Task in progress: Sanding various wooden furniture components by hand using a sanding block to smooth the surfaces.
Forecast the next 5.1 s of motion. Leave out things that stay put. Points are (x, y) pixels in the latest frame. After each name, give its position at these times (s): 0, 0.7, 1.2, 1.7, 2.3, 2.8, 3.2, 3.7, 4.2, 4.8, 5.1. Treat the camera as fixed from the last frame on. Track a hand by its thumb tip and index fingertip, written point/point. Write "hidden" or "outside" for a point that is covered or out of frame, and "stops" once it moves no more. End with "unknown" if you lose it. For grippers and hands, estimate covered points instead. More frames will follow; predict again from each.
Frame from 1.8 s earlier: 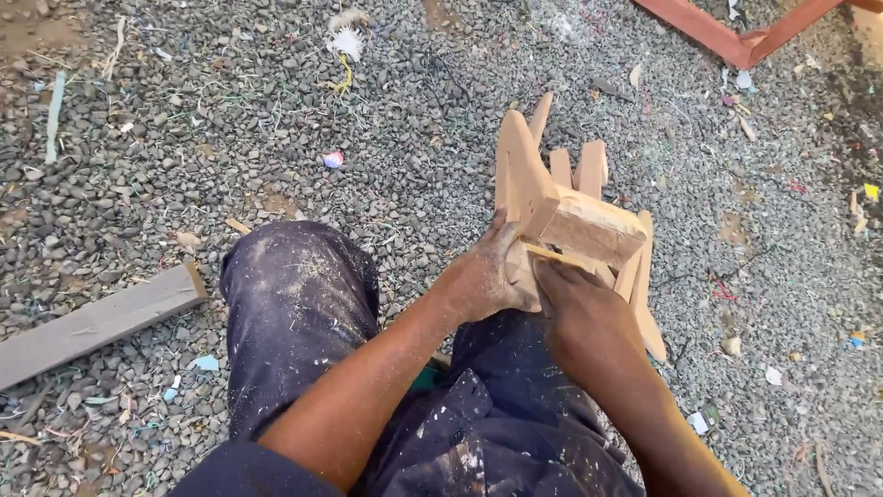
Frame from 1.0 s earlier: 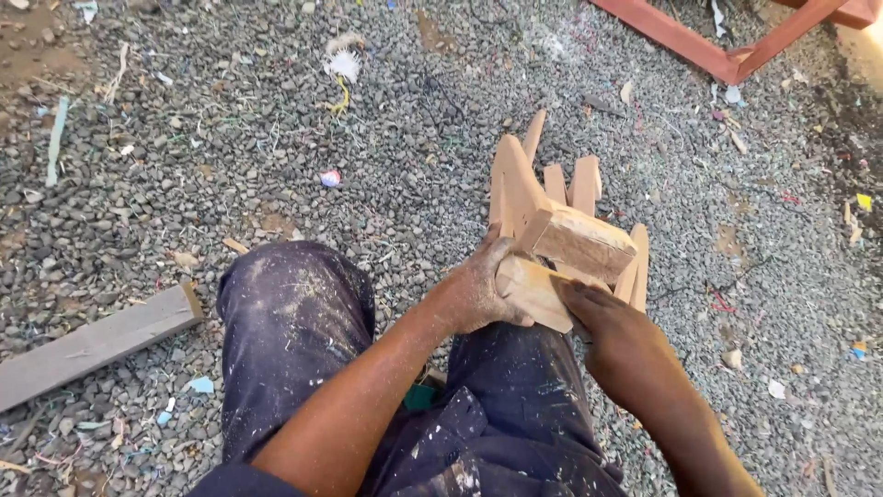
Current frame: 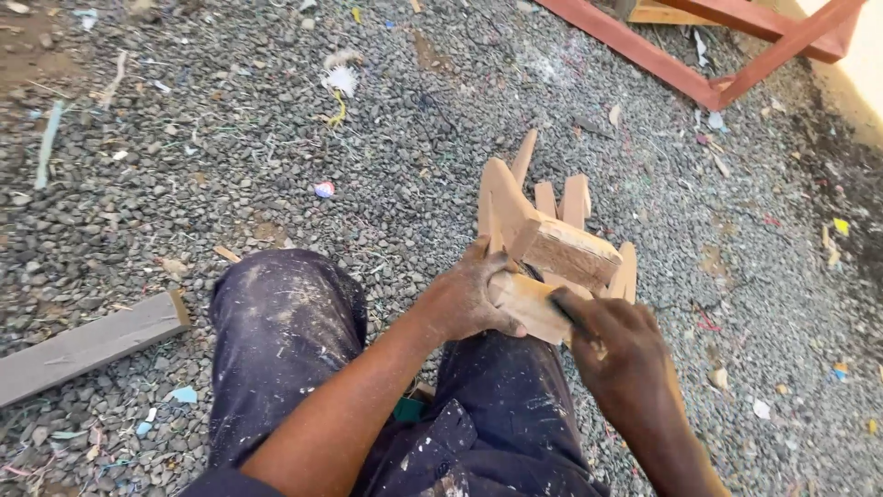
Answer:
folded grey sandpaper with green backing: (567, 312) (535, 313) (530, 320) (563, 315) (530, 335) (577, 304) (560, 306) (531, 316) (556, 306) (574, 322) (581, 313)
left hand: (515, 340)/(512, 273) (507, 342)/(503, 274) (516, 327)/(518, 280) (517, 337)/(513, 266) (518, 323)/(503, 276) (534, 333)/(513, 278) (545, 330)/(519, 276) (517, 312)/(511, 279) (530, 328)/(522, 279) (531, 334)/(532, 268) (527, 334)/(530, 267)
right hand: (575, 336)/(561, 295) (557, 338)/(534, 295) (536, 344)/(524, 301) (589, 325)/(562, 299) (541, 340)/(521, 313) (571, 314)/(573, 291) (558, 327)/(563, 284) (577, 320)/(521, 294) (582, 322)/(548, 292) (589, 329)/(562, 299) (595, 320)/(575, 291)

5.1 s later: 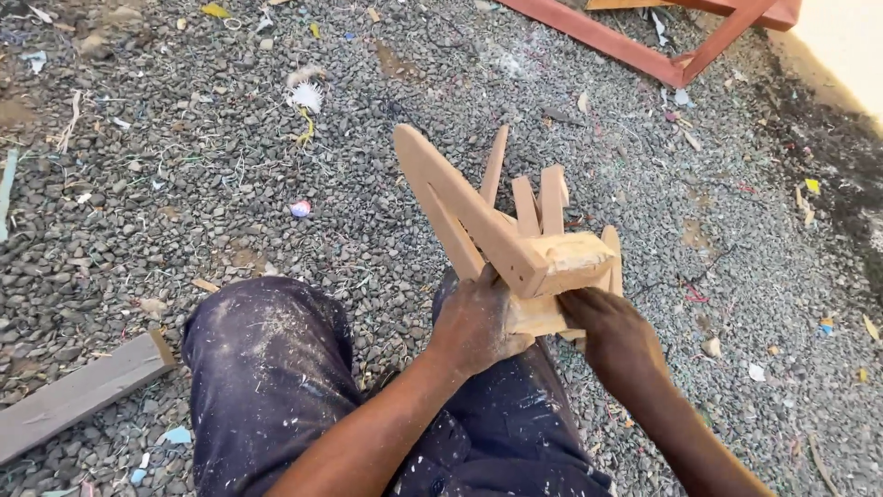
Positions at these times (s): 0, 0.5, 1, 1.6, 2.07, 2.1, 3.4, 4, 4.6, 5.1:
wooden furniture piece with V-shaped side and two blocks: (508, 248) (507, 251) (508, 251) (508, 253) (506, 266) (506, 268) (504, 255) stops
folded grey sandpaper with green backing: (570, 312) (557, 316) (574, 293) (611, 303) (584, 315) (584, 315) (607, 306) (558, 319) (572, 309) (559, 303)
left hand: (518, 340)/(514, 272) (517, 336)/(512, 272) (525, 338)/(512, 277) (525, 340)/(515, 277) (519, 357)/(512, 288) (518, 357)/(512, 289) (528, 343)/(511, 275) (528, 341)/(508, 290) stops
right hand: (585, 318)/(562, 291) (573, 327)/(547, 305) (583, 294)/(574, 292) (603, 296)/(605, 284) (554, 291)/(558, 268) (552, 292)/(556, 268) (590, 318)/(647, 276) (575, 312)/(570, 298) (559, 306)/(610, 286) (555, 345)/(549, 298)

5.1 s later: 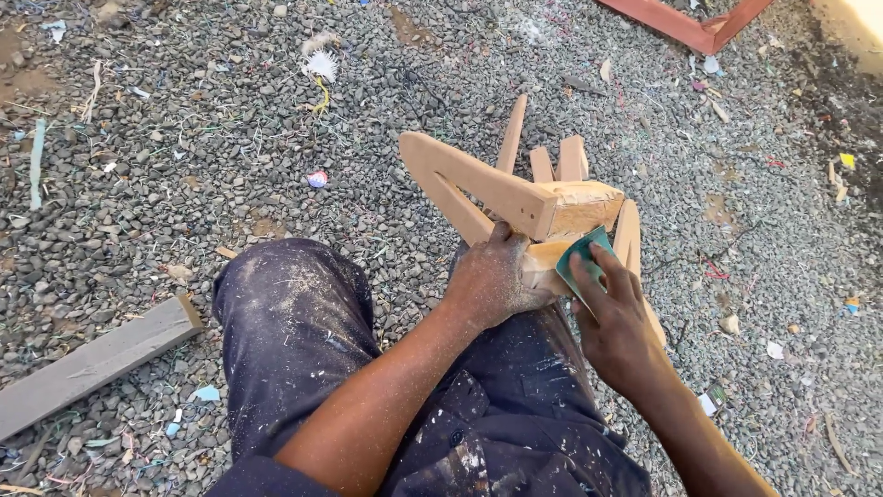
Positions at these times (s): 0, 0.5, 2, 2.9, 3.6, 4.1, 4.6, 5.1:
folded grey sandpaper with green backing: (582, 262) (591, 270) (569, 273) (555, 308) (555, 297) (542, 297) (565, 288) (593, 282)
left hand: (551, 292)/(523, 253) (542, 296)/(526, 243) (542, 296)/(524, 249) (536, 304)/(523, 238) (534, 302)/(525, 233) (540, 299)/(527, 233) (538, 308)/(526, 234) (531, 310)/(529, 239)
right hand: (576, 305)/(572, 258) (576, 288)/(589, 253) (597, 280)/(550, 250) (587, 305)/(533, 288) (580, 290)/(541, 279) (559, 285)/(525, 274) (592, 293)/(559, 268) (603, 303)/(578, 260)

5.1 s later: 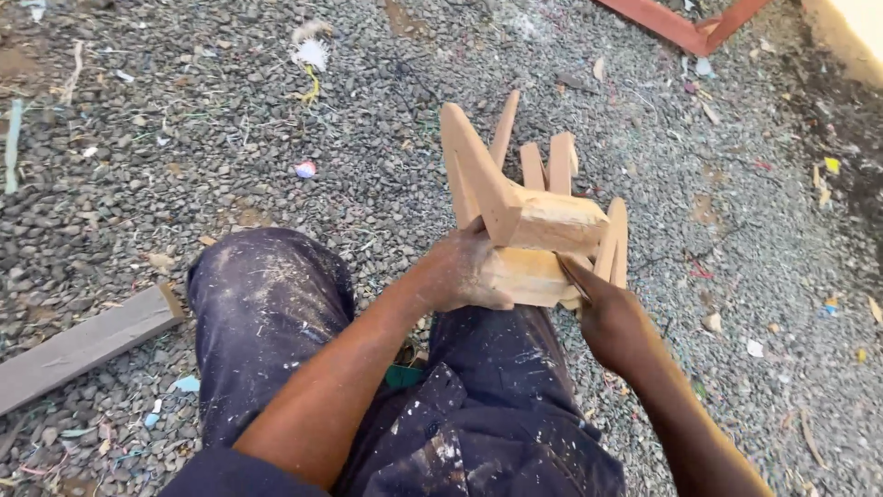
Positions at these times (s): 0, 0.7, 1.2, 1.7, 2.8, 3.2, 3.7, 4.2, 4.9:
folded grey sandpaper with green backing: (573, 279) (565, 278) (542, 306) (546, 310) (547, 293) (558, 299) (540, 312) (537, 300) (558, 267)
left hand: (510, 307)/(509, 236) (501, 312)/(505, 229) (509, 308)/(508, 225) (523, 304)/(510, 237) (521, 291)/(506, 231) (512, 288)/(506, 231) (516, 292)/(509, 229) stops
right hand: (582, 300)/(558, 257) (591, 307)/(558, 257) (532, 315)/(536, 263) (583, 308)/(530, 279) (579, 288)/(516, 268) (591, 299)/(535, 273) (567, 298)/(516, 278) (543, 293)/(513, 270) (582, 276)/(541, 252)

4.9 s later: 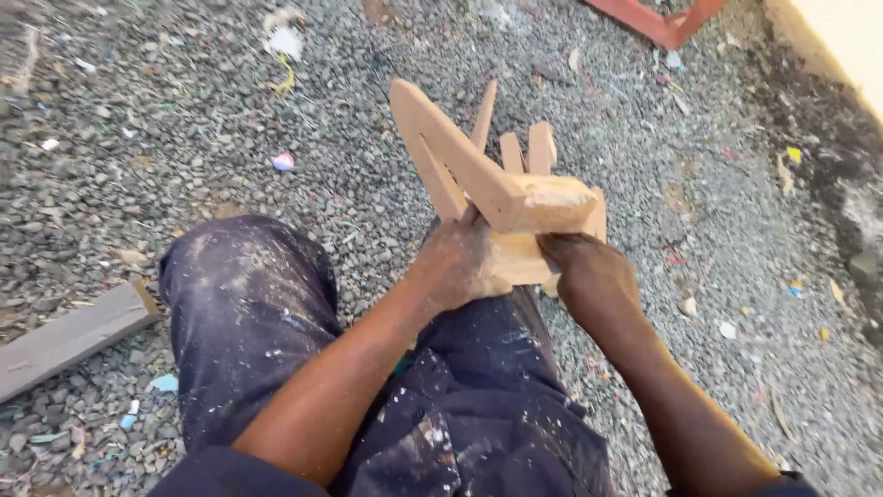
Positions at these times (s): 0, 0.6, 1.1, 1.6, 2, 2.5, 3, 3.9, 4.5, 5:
folded grey sandpaper with green backing: (548, 254) (535, 255) (546, 252) (527, 283) (562, 257) (601, 264) (572, 277) (587, 257) (563, 274) (526, 273)
left hand: (510, 283)/(494, 208) (504, 284)/(489, 212) (504, 282)/(492, 209) (502, 281)/(500, 216) (504, 279)/(497, 215) (515, 277)/(499, 223) (514, 224)/(495, 227) (508, 278)/(497, 223) (483, 293)/(493, 224) (476, 302)/(493, 228)
right hand: (571, 263)/(530, 240) (565, 261)/(526, 242) (572, 259)/(535, 234) (555, 286)/(507, 248) (574, 283)/(555, 236) (604, 290)/(606, 243) (563, 297)/(579, 249) (581, 275)/(590, 239) (565, 281)/(550, 258) (510, 309)/(517, 246)

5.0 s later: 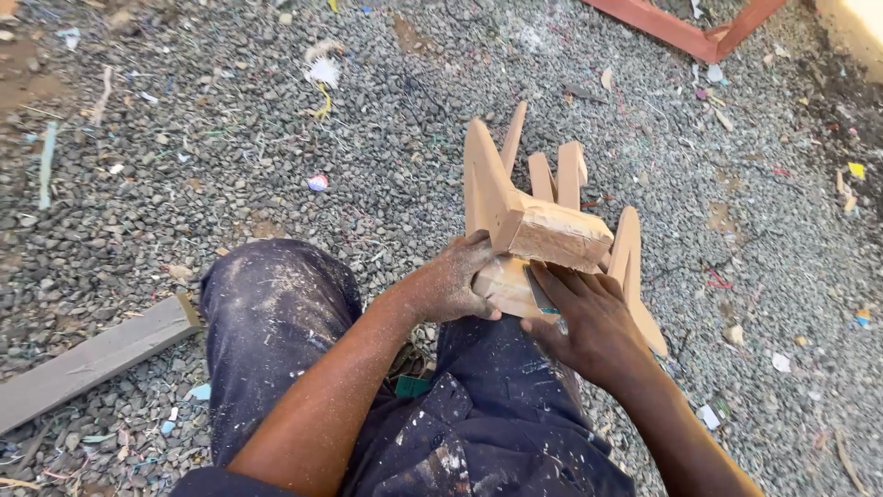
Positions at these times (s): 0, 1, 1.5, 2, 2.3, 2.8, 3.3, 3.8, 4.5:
wooden furniture piece with V-shaped side and two blocks: (517, 226) (481, 223) (480, 228) (476, 222) (478, 223) (477, 220) (477, 223) (482, 219) (472, 216)
folded grey sandpaper with green backing: (544, 290) (497, 286) (486, 297) (467, 289) (467, 292) (477, 299) (480, 301) (550, 279) (550, 277)
left hand: (493, 319)/(510, 244) (462, 227)/(469, 244) (460, 218)/(466, 232) (455, 218)/(459, 228) (454, 224)/(459, 232) (450, 222)/(455, 230) (452, 222)/(457, 232) (452, 218)/(459, 232) (459, 235)/(460, 238)
right hand: (527, 327)/(534, 263) (501, 313)/(487, 265) (498, 308)/(472, 273) (484, 297)/(455, 268) (485, 295)/(459, 270) (507, 320)/(464, 286) (515, 336)/(473, 282) (515, 302)/(474, 265) (521, 296)/(476, 262)

